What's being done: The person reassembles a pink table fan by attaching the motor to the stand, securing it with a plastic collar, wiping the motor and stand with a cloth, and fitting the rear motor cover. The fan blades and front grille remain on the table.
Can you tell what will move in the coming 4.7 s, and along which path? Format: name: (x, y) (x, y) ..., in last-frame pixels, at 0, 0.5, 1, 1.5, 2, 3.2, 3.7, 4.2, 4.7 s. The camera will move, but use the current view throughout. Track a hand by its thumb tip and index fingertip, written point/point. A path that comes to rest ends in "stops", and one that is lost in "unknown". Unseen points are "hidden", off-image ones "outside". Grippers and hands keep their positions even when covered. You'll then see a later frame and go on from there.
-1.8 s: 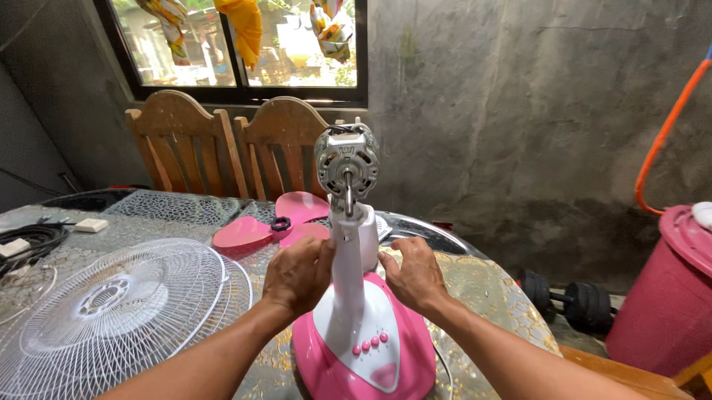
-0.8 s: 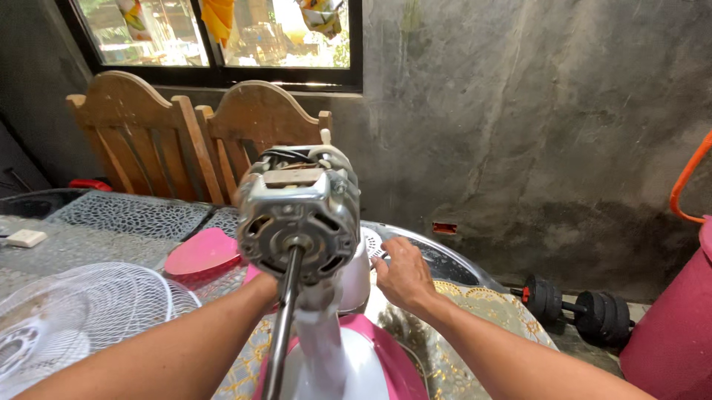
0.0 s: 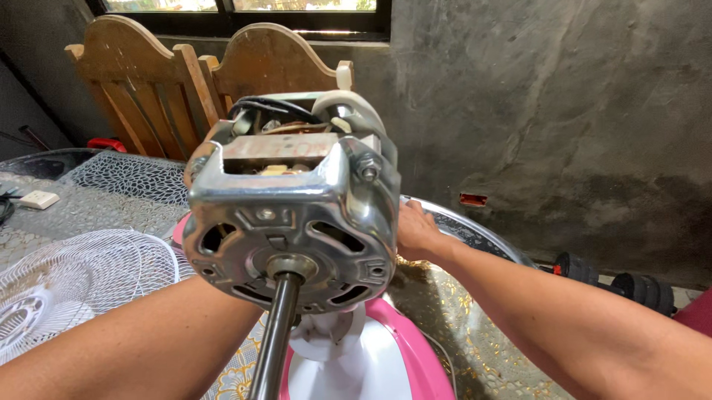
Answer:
white plastic rear motor cover: hidden hidden hidden hidden (209, 349) outside outside outside outside
round white vented motor plate: hidden hidden (395, 233) (425, 267) (447, 312) outside outside outside outside
left hand: (341, 234)/(338, 225) (340, 235)/(337, 227) (324, 237)/(323, 225) (315, 232)/(316, 210) (271, 331)/(233, 249) outside outside outside outside
right hand: (385, 245)/(370, 215) (373, 256)/(373, 228) (386, 258)/(385, 210) (434, 325)/(430, 269) outside/(454, 342) outside outside outside outside

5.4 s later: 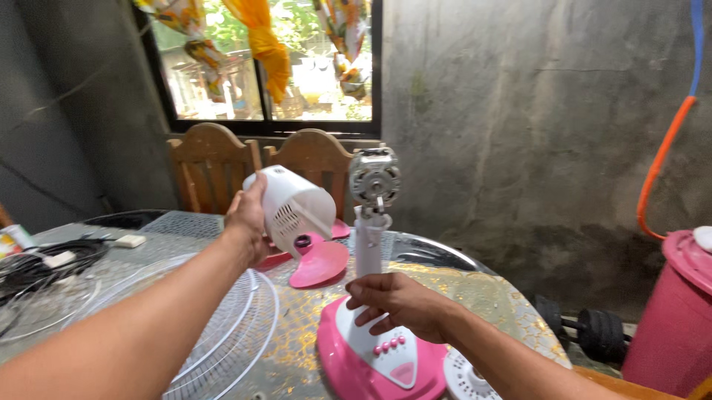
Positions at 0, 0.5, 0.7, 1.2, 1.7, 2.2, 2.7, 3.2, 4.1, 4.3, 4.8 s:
white plastic rear motor cover: (293, 209) (319, 188) (316, 190) (319, 179) (352, 151) (369, 154) (372, 159) (372, 164) (372, 173) (372, 175) (375, 180)
left hand: (259, 170)/(265, 185) (292, 149)/(311, 164) (287, 152)/(307, 170) (286, 147)/(313, 165) (324, 122)/(357, 146) (353, 120)/(389, 152) (356, 127)/(393, 160) (355, 132)/(390, 163) (354, 136)/(392, 171) (354, 138)/(390, 172) (356, 143)/(380, 183)
right hand: (354, 288)/(348, 293) (402, 279)/(390, 285) (403, 262)/(391, 268) (405, 214)/(397, 223) (404, 198)/(398, 203) (411, 174)/(400, 184) (410, 157)/(390, 180) (411, 161)/(388, 184) (413, 170)/(387, 191) (413, 173)/(388, 193) (416, 182)/(391, 201)

